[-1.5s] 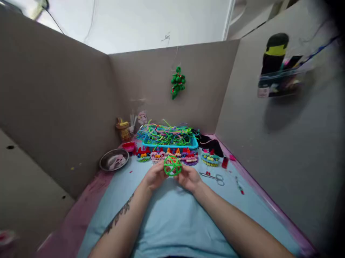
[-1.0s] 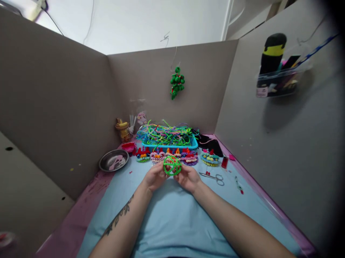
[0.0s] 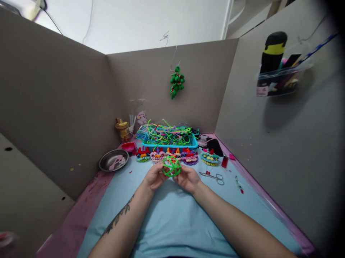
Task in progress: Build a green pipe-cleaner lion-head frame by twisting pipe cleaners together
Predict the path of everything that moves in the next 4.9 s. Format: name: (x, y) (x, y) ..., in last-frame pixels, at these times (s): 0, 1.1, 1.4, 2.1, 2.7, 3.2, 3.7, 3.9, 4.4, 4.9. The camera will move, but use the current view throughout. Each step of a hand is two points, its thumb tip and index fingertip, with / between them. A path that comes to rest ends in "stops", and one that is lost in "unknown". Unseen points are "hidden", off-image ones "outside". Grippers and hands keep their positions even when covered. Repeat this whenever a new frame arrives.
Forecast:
green pipe-cleaner dome frame: (171, 167) (166, 160) (168, 162) (165, 167) (167, 169) (169, 171) (165, 179) stops
left hand: (165, 165)/(169, 162) (162, 161)/(160, 160) (164, 164)/(163, 162) (154, 156)/(165, 155) (165, 165)/(165, 156) (166, 165)/(167, 154) (151, 168)/(157, 165) (154, 180)/(159, 166) (158, 181)/(165, 169) (156, 180)/(162, 165)
right hand: (178, 167)/(176, 163) (178, 164)/(179, 163) (172, 168)/(173, 169) (176, 171)/(169, 169) (171, 167)/(171, 165) (174, 167)/(173, 163) (175, 169)/(168, 164) (175, 174)/(170, 167) (171, 182)/(164, 168) (169, 180)/(165, 166)

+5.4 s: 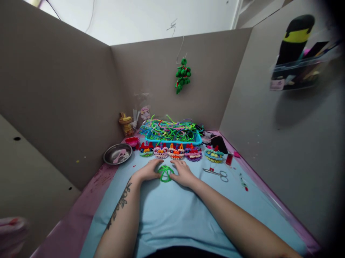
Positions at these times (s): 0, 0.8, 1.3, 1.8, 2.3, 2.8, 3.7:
green pipe-cleaner dome frame: (165, 173) (165, 173) (166, 174) (166, 174) (166, 174) (169, 167) (155, 149)
left hand: (159, 176)/(164, 162) (159, 176)/(160, 173) (158, 164)/(159, 163) (160, 177)/(161, 171) (161, 177)/(161, 170) (163, 165)/(162, 157) (151, 150)/(148, 150)
right hand: (171, 175)/(170, 162) (172, 176)/(171, 171) (176, 173)/(172, 169) (174, 175)/(170, 171) (173, 174)/(171, 171) (176, 166)/(173, 167) (198, 138)/(198, 138)

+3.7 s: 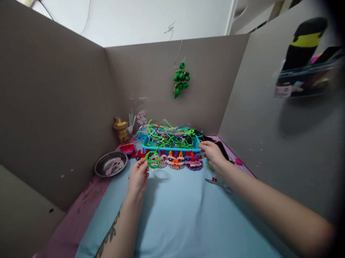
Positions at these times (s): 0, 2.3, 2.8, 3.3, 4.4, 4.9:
green pipe-cleaner dome frame: (153, 160) hidden hidden (162, 164) stops
tangled pile of colorful pipe cleaners: (169, 136) (169, 136) (166, 139) (165, 130) (165, 136) (164, 134)
right hand: (199, 147)/(199, 147) (168, 127)/(167, 129) (162, 130)/(161, 130) (176, 101)/(177, 99) (172, 139)/(177, 142) (168, 120)/(171, 121)

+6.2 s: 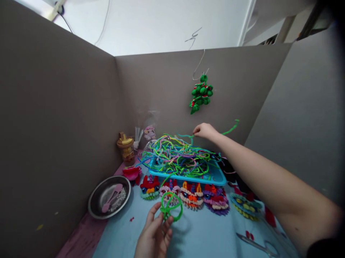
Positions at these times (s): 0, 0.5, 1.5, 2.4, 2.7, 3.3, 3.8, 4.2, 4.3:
green pipe-cleaner dome frame: (171, 206) (170, 207) (140, 199) (142, 206) (153, 207) (157, 203) (162, 206) (160, 205) (159, 207)
long green pipe cleaner: (222, 133) (207, 142) (179, 197) (177, 204) (176, 204) (191, 184) (199, 176) (203, 219) (200, 226)
teal pipe cleaner: (187, 136) (188, 137) (157, 197) (165, 199) (167, 197) (186, 210) (181, 201) (194, 242) (193, 245)
left hand: (164, 215)/(158, 204) (166, 215)/(158, 201) (164, 216)/(146, 194) (169, 216)/(143, 197) (175, 217)/(149, 196) (174, 222)/(152, 195) (174, 224)/(157, 195) stops
right hand: (193, 134)/(191, 133) (196, 138)/(195, 139) (169, 213)/(169, 214) (174, 211)/(169, 213) (172, 208)/(169, 201) (191, 170)/(191, 168) (185, 168)/(189, 172) (174, 204)/(178, 209) (173, 214)/(175, 217)

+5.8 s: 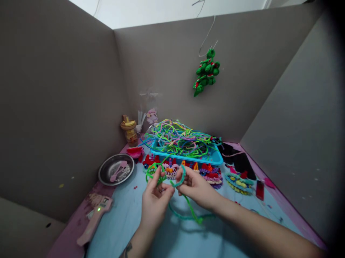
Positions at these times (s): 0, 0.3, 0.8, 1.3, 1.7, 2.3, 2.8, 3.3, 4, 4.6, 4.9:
green pipe-cleaner dome frame: (155, 174) (158, 174) (139, 176) (140, 175) (166, 179) (176, 187) (179, 186) (179, 188) (182, 188) (190, 199) (195, 195)
long green pipe cleaner: (189, 203) (193, 192) (221, 132) (194, 145) (211, 126) (190, 199) (193, 202) (191, 201) (197, 207) (215, 226) (215, 224)
teal pipe cleaner: (172, 208) (171, 204) (163, 184) hidden hidden hidden hidden hidden hidden hidden hidden
left hand: (173, 186)/(160, 166) (170, 187)/(158, 166) (149, 175)/(140, 166) (148, 176)/(143, 167) (166, 180)/(160, 170) (180, 193)/(170, 171) (187, 202)/(171, 172) (187, 205)/(174, 176) (188, 204)/(170, 171) (186, 204)/(176, 175) (185, 200)/(178, 192)
right hand: (175, 187)/(179, 181) (183, 170)/(182, 168) (233, 128)/(229, 127) (186, 164)/(184, 165) (209, 126)/(206, 123) (189, 203)/(181, 200) (193, 205)/(189, 205) (192, 205)/(190, 206) (189, 208)/(185, 196) (200, 203)/(199, 202) (204, 198)/(203, 197)

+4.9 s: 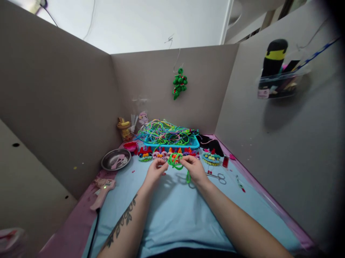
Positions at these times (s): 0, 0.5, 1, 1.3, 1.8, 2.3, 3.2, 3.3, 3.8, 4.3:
green pipe-cleaner dome frame: (175, 161) (171, 161) (171, 166) (173, 168) (172, 170) (172, 169) (174, 170) (175, 171) (177, 175) (174, 170)
long green pipe cleaner: (188, 174) (185, 174) (178, 169) (179, 169) (180, 168) (182, 168) (195, 164) (194, 164) (193, 162) (170, 157)
left hand: (169, 164)/(165, 163) (168, 163)/(166, 158) (169, 168)/(172, 161) (170, 170)/(174, 162) (171, 170)/(174, 163) (171, 169)/(169, 161) (176, 170)/(172, 163) (176, 170)/(173, 163) (177, 173)/(174, 164) (172, 167)/(168, 162)
right hand: (180, 160)/(181, 161) (177, 164)/(177, 164) (178, 166)/(175, 167) (179, 168)/(174, 169) (177, 169)/(174, 170) (177, 167)/(173, 162) (177, 164)/(177, 167) (178, 165)/(177, 168) (176, 168)/(175, 171) (175, 170)/(173, 168)

